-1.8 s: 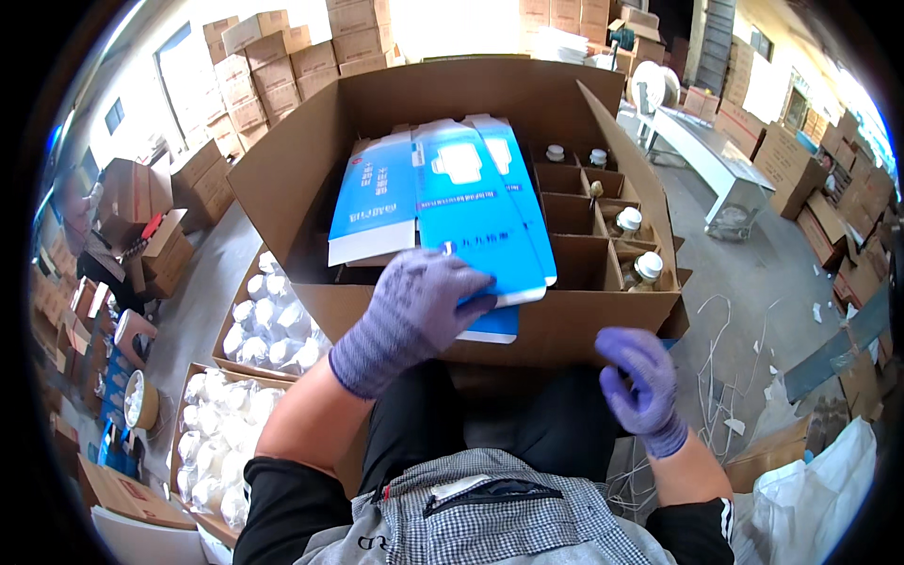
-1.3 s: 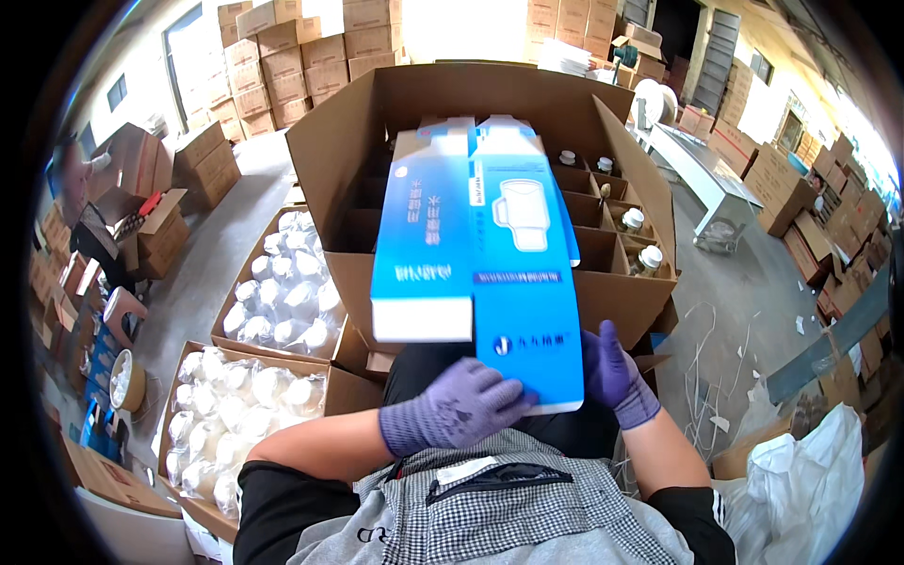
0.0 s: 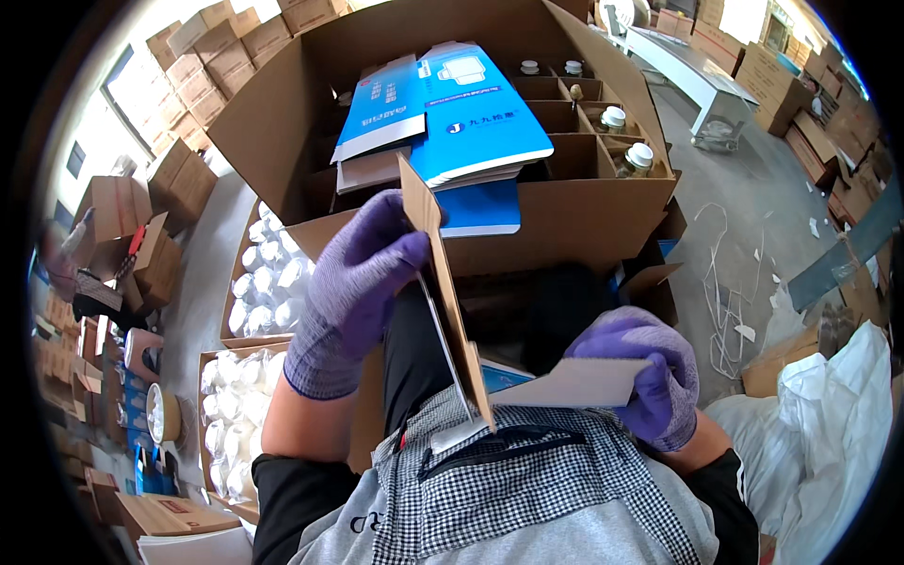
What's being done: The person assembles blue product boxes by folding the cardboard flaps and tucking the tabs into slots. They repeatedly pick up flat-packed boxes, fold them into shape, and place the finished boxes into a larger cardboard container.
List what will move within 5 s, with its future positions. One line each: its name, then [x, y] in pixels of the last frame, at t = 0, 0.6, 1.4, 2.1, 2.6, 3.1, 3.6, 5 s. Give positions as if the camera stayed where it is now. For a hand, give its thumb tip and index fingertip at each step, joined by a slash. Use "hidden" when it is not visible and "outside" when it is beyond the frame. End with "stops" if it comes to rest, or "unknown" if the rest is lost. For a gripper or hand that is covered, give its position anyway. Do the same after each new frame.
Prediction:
blue product box: [487, 353] [563, 348] [515, 329] [538, 338] [592, 371] [784, 303] [712, 265] hidden
blue product box: [438, 113] [438, 113] [438, 113] [438, 113] [438, 113] [438, 113] [438, 113] [454, 220]
left hand: [409, 233]/[420, 205] [483, 431]/[476, 353] [474, 272]/[465, 247] [474, 287]/[488, 273] [629, 328]/[624, 319] [546, 311]/[582, 272] [460, 341]/[469, 342] [290, 208]/[252, 174]
right hand: [652, 370]/[596, 345] [684, 313]/[683, 292] [544, 416]/[511, 355] [567, 377]/[563, 316] [557, 246]/[557, 244] [810, 203]/[802, 213] [721, 286]/[735, 280] [541, 333]/[534, 319]

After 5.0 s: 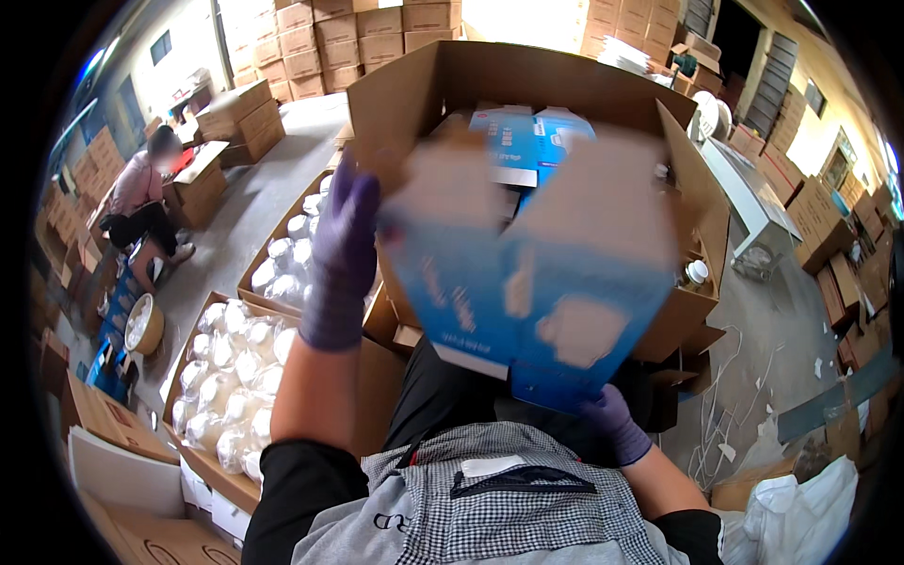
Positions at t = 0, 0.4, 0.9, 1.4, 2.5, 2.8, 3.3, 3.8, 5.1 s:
blue product box: [525, 275] [540, 331] [585, 393] [570, 394] [728, 450] [764, 417] [682, 404] hidden hidden
blue product box: [530, 141] [530, 141] [530, 141] [530, 141] [530, 141] [530, 141] [530, 141] [542, 182] [540, 349]
left hand: [401, 208]/[382, 157] [463, 215]/[455, 190] [521, 402]/[552, 382] [558, 344]/[561, 250] [697, 332]/[722, 306] [548, 330]/[570, 335] [524, 352]/[532, 340] [574, 258]/[563, 239] [494, 233]/[487, 202]
right hand: [568, 400]/[562, 386] [698, 356]/[678, 324] [693, 380]/[689, 358] [586, 447]/[610, 398] [785, 330]/[768, 331] [794, 410]/[803, 407] [657, 437]/[666, 431] [696, 387]/[701, 372] [695, 348]/[678, 328]

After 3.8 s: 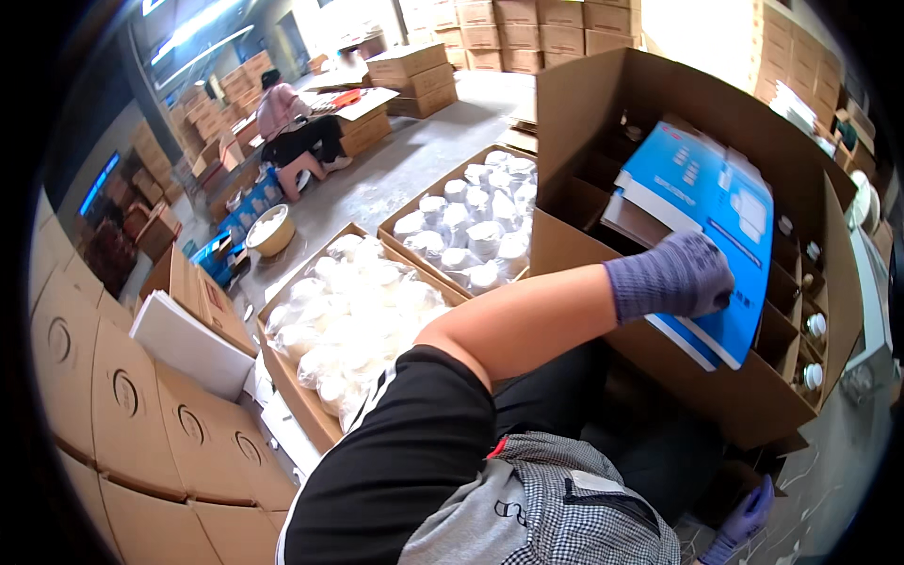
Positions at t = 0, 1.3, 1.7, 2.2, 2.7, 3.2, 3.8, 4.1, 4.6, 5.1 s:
blue product box: [703, 226] [644, 400] [636, 457] [647, 466] [634, 475] [629, 541] [759, 556] [718, 542] [680, 534] [701, 525]
left hand: [711, 318]/[707, 295] [651, 276]/[653, 240] [671, 477]/[735, 416] [643, 456]/[665, 432] [640, 412]/[652, 393] [711, 522]/[736, 486] [663, 402]/[676, 408] [616, 409]/[624, 413] [646, 445]/[645, 444] [698, 315]/[732, 248]
right hand: [757, 492]/[768, 479] [776, 461]/[773, 432] [722, 493]/[747, 449] [634, 543]/[682, 488] [568, 550]/[609, 503] [719, 406]/[717, 385] [772, 563]/[786, 558] outside [641, 557]/[650, 554] [700, 525]/[711, 511]

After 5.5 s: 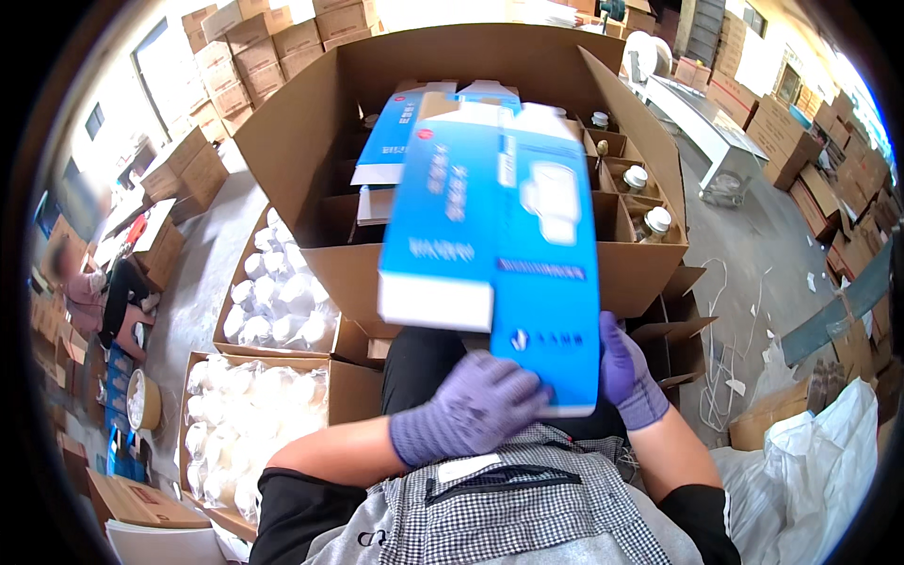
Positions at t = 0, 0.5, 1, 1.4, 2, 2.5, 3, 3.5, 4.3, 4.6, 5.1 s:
blue product box: [494, 240] [479, 293] [542, 375] [542, 353] [557, 354] [545, 350] [558, 404] [519, 381] [605, 464] [810, 346] [743, 238]
left hand: [523, 421]/[541, 398] [294, 249]/[311, 237] [418, 362]/[412, 320] [417, 377]/[439, 314] [503, 339]/[474, 240] [472, 365]/[453, 325] [450, 428]/[469, 411] [485, 359]/[481, 273] [637, 445]/[657, 391] [484, 331]/[508, 294] [483, 398]/[483, 396]
right hand: [594, 327]/[576, 317] [575, 402]/[576, 337] [616, 431]/[645, 381] [692, 360]/[671, 325] [630, 448]/[661, 402] [679, 395]/[671, 367] [684, 386]/[689, 354] [546, 439]/[547, 390] [571, 316]/[556, 306] [815, 247]/[788, 247] [738, 253]/[750, 251]

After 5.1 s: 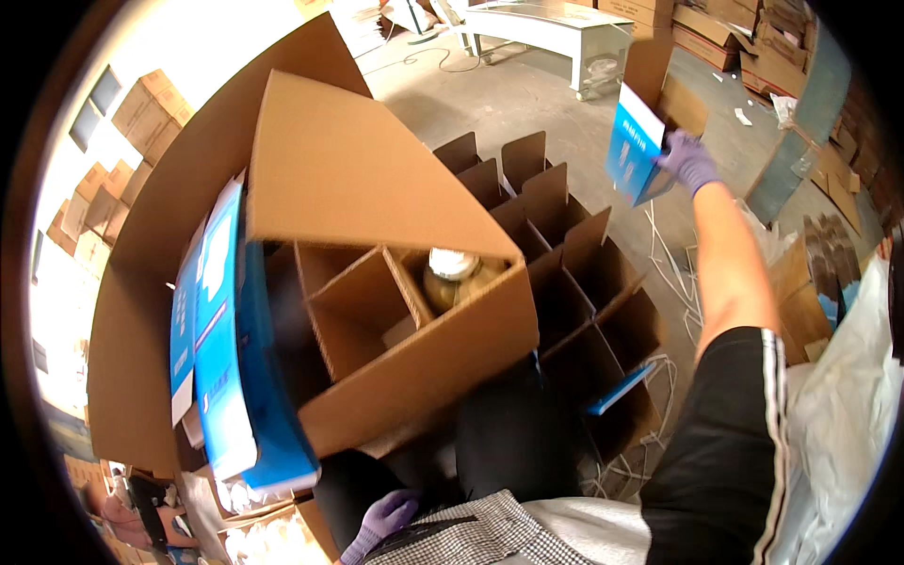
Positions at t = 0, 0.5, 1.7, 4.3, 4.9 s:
blue product box: [650, 134] [606, 183] hidden hidden hidden
blue product box: [208, 318] [208, 318] [206, 344] outside outside
left hand: [412, 505]/[416, 497] [415, 480]/[419, 480] [315, 494]/[325, 472] outside outside/[293, 529]
right hand: [651, 158]/[666, 146] [612, 231]/[610, 216] [265, 466]/[247, 399] outside outside

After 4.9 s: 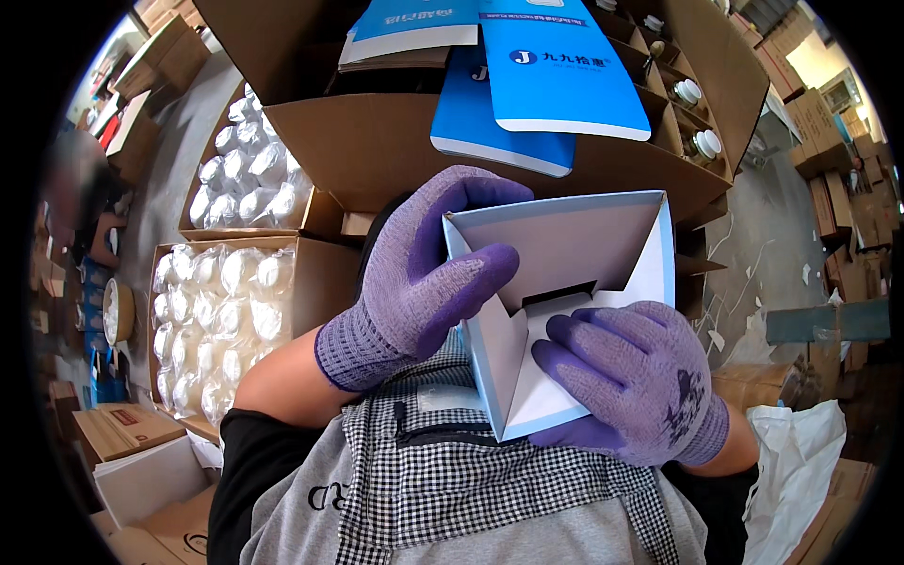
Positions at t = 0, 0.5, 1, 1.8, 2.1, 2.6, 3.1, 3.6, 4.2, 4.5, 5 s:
blue product box: [562, 311] [569, 324] [560, 324] [609, 454] [612, 447] [719, 365] [772, 325] [725, 294] [710, 229] hidden hidden
blue product box: [523, 49] [523, 49] [523, 49] [523, 49] [523, 49] [523, 49] [523, 49] [523, 49] [523, 49] [523, 49] [523, 15]
left hand: [512, 255]/[513, 196] [527, 263]/[528, 203] [504, 257]/[516, 210] [615, 411]/[653, 307] [627, 530]/[710, 409] [605, 514]/[610, 64] [524, 286]/[536, 264] [515, 290]/[518, 285] [506, 276]/[505, 270] [534, 296]/[537, 276] [361, 182]/[446, 188]
right hand: [545, 444]/[550, 357] [562, 409]/[584, 311] [599, 377]/[629, 295] [702, 183]/[669, 154] [571, 233]/[565, 235] [831, 182]/[770, 200] [783, 325]/[792, 331] [713, 311]/[720, 312] [703, 251]/[701, 238] [742, 214]/[764, 202] [640, 232]/[617, 183]

